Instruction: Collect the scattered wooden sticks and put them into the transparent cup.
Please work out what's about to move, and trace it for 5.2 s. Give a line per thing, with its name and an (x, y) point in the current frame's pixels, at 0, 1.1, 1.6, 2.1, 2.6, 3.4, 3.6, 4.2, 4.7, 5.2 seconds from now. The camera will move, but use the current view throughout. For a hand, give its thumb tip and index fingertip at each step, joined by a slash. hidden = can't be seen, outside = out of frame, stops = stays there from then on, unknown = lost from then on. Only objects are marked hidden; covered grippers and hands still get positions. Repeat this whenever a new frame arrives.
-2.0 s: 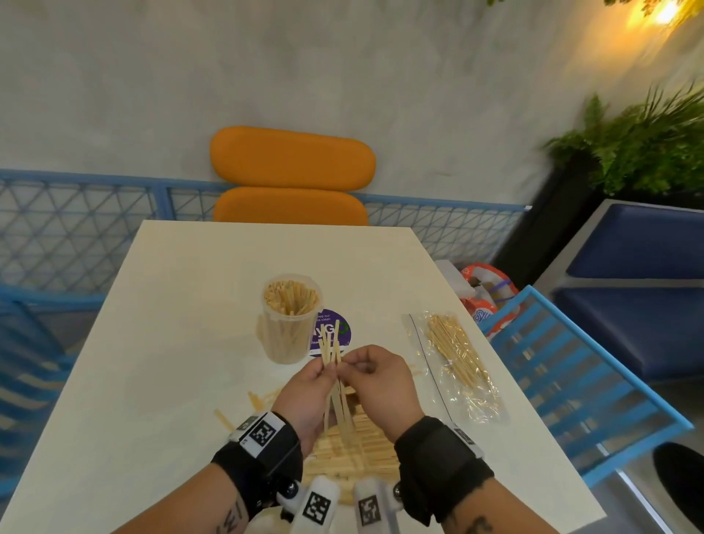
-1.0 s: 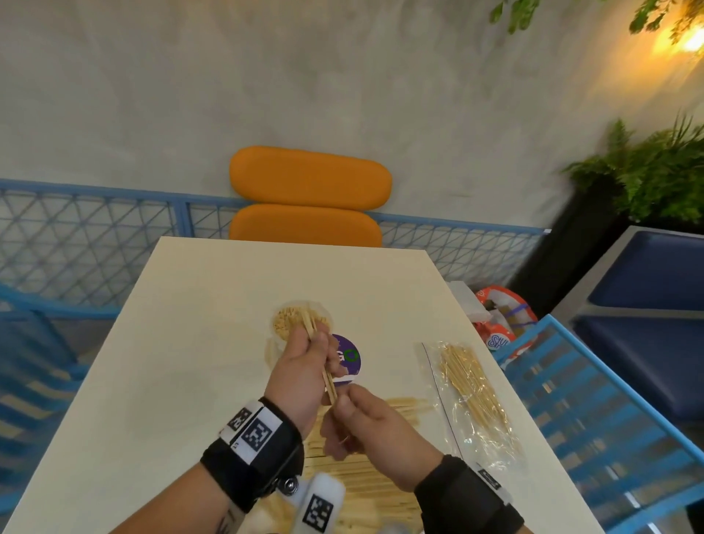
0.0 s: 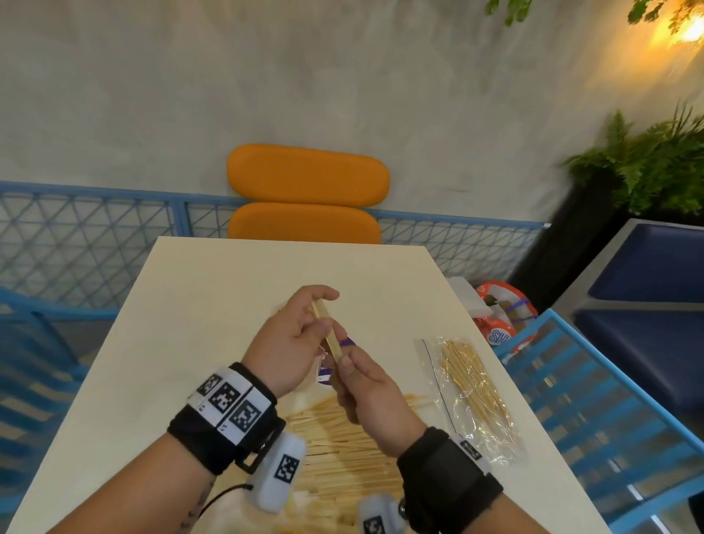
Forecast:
bunch of wooden sticks: hidden (276, 471) (276, 471) (276, 471) (265, 466) (252, 452) (258, 430) (243, 449) (290, 442) (359, 429)
left hand: (325, 317)/(343, 296) (304, 321)/(316, 326) (299, 334)/(317, 314) (243, 368)/(255, 362) (218, 440)/(238, 425) (215, 433)/(227, 419) (239, 401)/(263, 405) (246, 410)/(259, 418) (295, 410)/(307, 421) (356, 406)/(372, 404)
right hand: (343, 353)/(328, 370) (328, 348)/(325, 313) (330, 358)/(306, 327) (340, 399)/(335, 387) (249, 478)/(281, 453) (256, 454)/(270, 461) (261, 422)/(262, 428) outside/(330, 509) (354, 479)/(359, 487) (360, 403)/(360, 407)

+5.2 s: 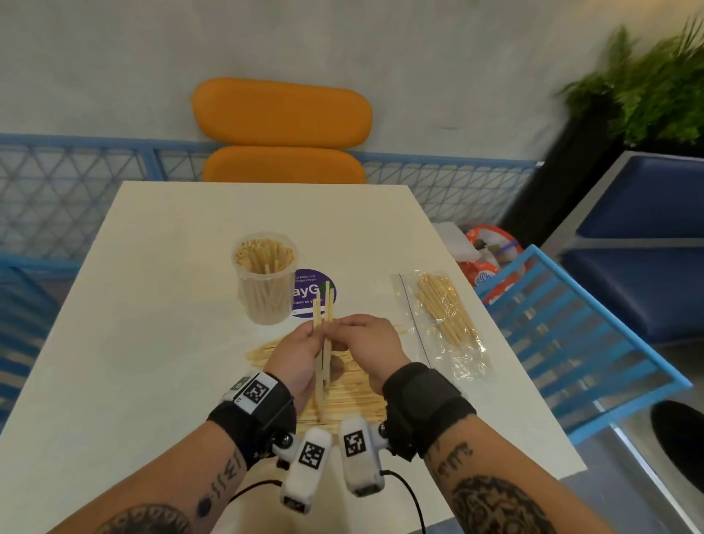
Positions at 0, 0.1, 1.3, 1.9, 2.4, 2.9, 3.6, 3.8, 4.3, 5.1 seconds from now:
bunch of wooden sticks: (322, 347) (319, 346) (320, 329) (298, 358) (292, 294) (296, 296) (220, 196) (244, 217) (242, 220) (264, 260)
left hand: (323, 329)/(339, 328) (319, 329)/(336, 330) (322, 311)/(340, 314) (317, 337)/(324, 341) (291, 263)/(303, 269) (295, 260)/(303, 244) (202, 165)/(209, 150) (236, 193)/(246, 181) (236, 194)/(242, 180) (260, 241)/(271, 250)
right hand: (325, 325)/(327, 330) (330, 324)/(329, 331) (326, 340)/(332, 359) (307, 288)/(303, 278) (309, 317)/(295, 332) (306, 305)/(300, 325) (319, 250)/(304, 244) (313, 263)/(303, 244) (301, 267)/(298, 250) (292, 268)/(292, 249)

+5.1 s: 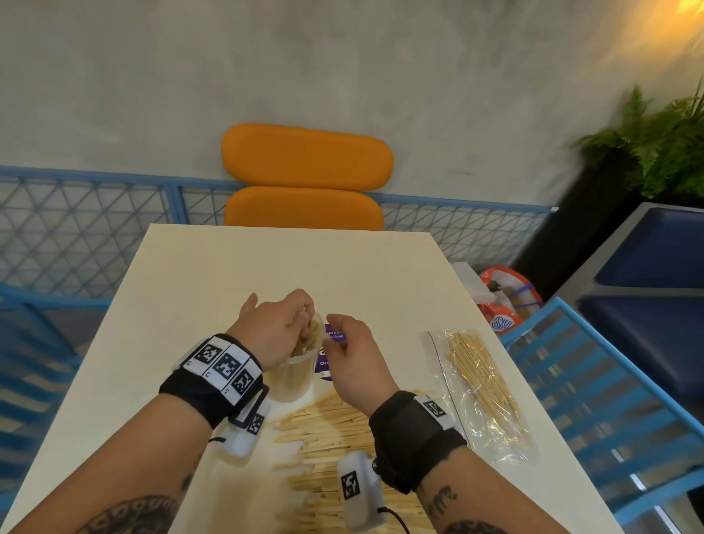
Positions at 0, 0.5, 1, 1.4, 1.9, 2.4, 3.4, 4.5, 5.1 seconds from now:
transparent plastic cup: (295, 361) (296, 354) (309, 348) (316, 352) stops
bunch of wooden sticks: hidden hidden hidden hidden hidden hidden (383, 427) (303, 424) (323, 389)
left hand: (298, 308)/(308, 317) (289, 328)/(309, 336) (295, 327)/(318, 318) (313, 337)/(331, 327) (293, 338)/(310, 329) (319, 439)/(330, 439) (364, 418)/(380, 425) (308, 392)/(325, 401) (317, 368)/(338, 382)
right hand: (329, 337)/(328, 315) (307, 361)/(307, 337) (321, 351)/(316, 339) (332, 356)/(326, 332) (400, 367)/(387, 349) (368, 479)/(368, 478) (385, 434)/(383, 444) (423, 424)/(408, 429) (389, 430)/(390, 438)

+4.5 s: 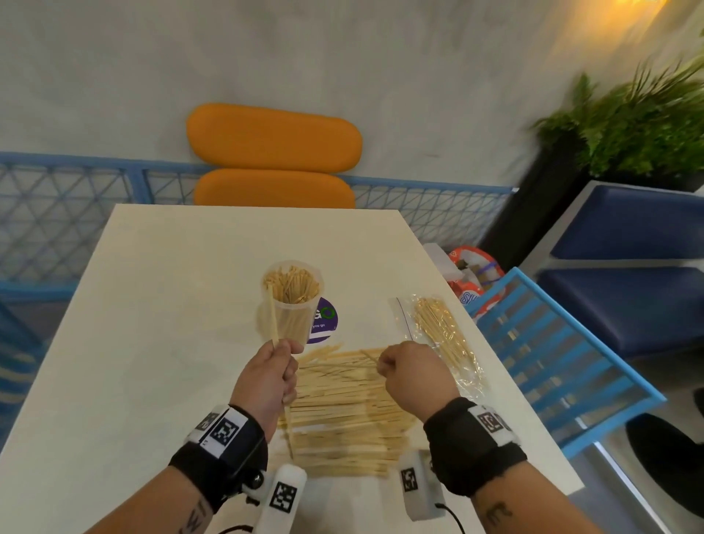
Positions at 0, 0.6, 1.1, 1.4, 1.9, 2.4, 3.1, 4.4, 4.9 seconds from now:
bunch of wooden sticks: (280, 372) (297, 341) (329, 348) (293, 339) (254, 361) (311, 343) (333, 346) (334, 344) (308, 262)
left hand: (284, 345)/(300, 352) (291, 323)/(311, 333) (330, 339)/(340, 349) (300, 339)/(307, 351) (257, 352)/(271, 357) (318, 335)/(326, 354) (347, 337)/(353, 346) (324, 313)/(332, 301) (302, 251)/(313, 218)
right hand: (390, 368)/(376, 373) (358, 372)/(360, 379) (328, 324)/(331, 324) (329, 338)/(333, 342) (361, 384)/(353, 388) (326, 369)/(324, 370) (357, 297)/(345, 281) (330, 356)/(327, 371) (321, 287)/(305, 275)

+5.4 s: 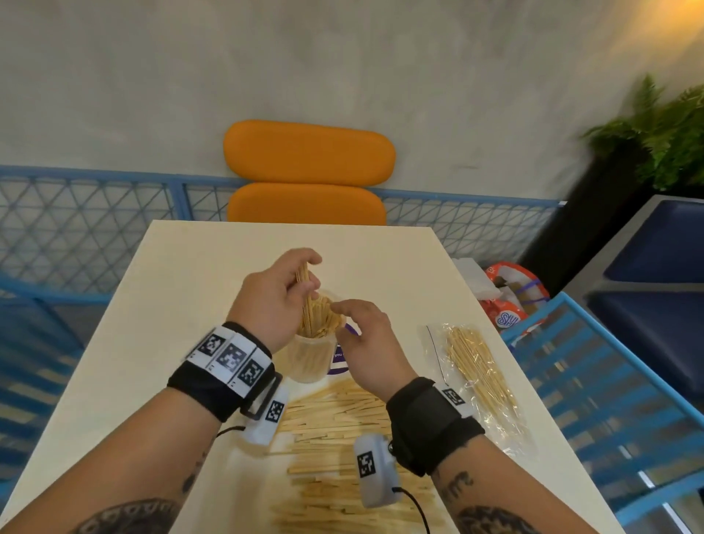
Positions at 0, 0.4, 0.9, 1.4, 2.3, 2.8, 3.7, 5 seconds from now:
bunch of wooden sticks: hidden hidden hidden hidden (354, 382) (277, 393) (345, 397) (341, 407)
left hand: (306, 278)/(321, 259) (311, 320)/(330, 317) (298, 321)/(310, 299) (266, 398)/(275, 390) (306, 388)/(320, 384) (276, 374)/(294, 380) (340, 388)/(363, 391) (348, 389)/(363, 401)
right hand: (344, 327)/(328, 307) (332, 335)/(326, 316) (363, 335)/(340, 319) (330, 412)/(324, 400) (355, 381)/(350, 394) (361, 432)/(358, 409) (347, 421)/(347, 426) (400, 375)/(411, 392)

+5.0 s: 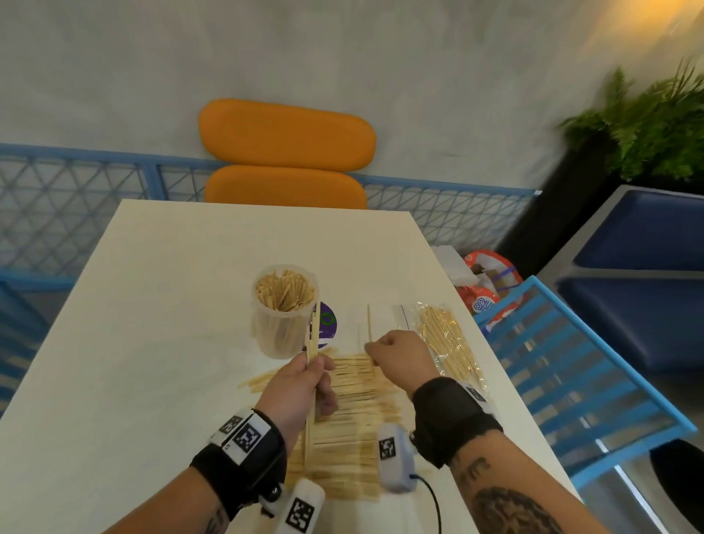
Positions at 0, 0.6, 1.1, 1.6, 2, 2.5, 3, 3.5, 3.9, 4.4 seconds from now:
bunch of wooden sticks: (312, 377) (317, 379) (294, 392) (308, 361) (342, 342) (341, 341) (277, 264) hidden hidden hidden
left hand: (320, 359)/(334, 370) (329, 363)/(339, 383) (312, 366)/(319, 380) (307, 322)/(319, 327) (337, 314)/(330, 275) (341, 319)/(351, 288) (272, 229)/(283, 209) (280, 283)/(294, 281) (298, 299)/(312, 288) (282, 301)/(284, 312)
right hand: (372, 347)/(382, 363) (342, 336)/(352, 305) (310, 335)/(298, 320) (317, 401)/(309, 407) (350, 364)/(344, 378) (347, 363)/(338, 364) (328, 340)/(324, 307) (307, 329)/(303, 287) stops

